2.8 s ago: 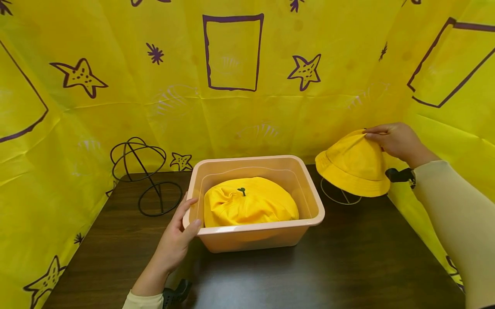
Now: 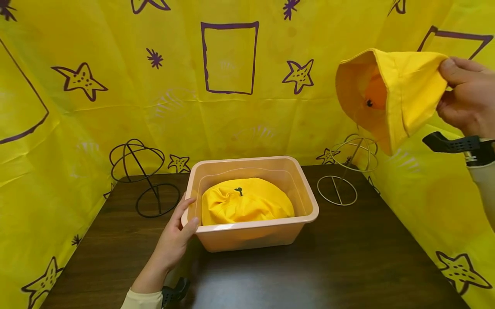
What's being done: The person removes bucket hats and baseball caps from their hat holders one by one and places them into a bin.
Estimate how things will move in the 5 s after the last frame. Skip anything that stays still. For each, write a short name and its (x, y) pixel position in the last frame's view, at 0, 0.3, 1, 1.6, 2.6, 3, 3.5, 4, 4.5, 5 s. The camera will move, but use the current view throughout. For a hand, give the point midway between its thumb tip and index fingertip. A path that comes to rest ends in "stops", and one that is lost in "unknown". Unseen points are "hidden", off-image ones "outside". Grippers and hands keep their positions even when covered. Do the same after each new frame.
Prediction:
yellow bucket hat: hidden hidden (277, 158) (260, 175) (233, 194) (231, 194) (229, 198) (230, 201) (229, 204) (229, 207)

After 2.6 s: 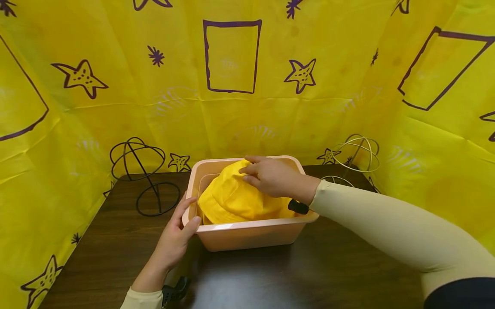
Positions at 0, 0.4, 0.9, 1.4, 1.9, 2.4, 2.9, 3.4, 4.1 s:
yellow bucket hat: (234, 194) (232, 194) (230, 197) (231, 201) (230, 204) (229, 207) (229, 207) (229, 206) hidden
right hand: (238, 177) (235, 196) (233, 205) (233, 210) (234, 214) (236, 218) stops

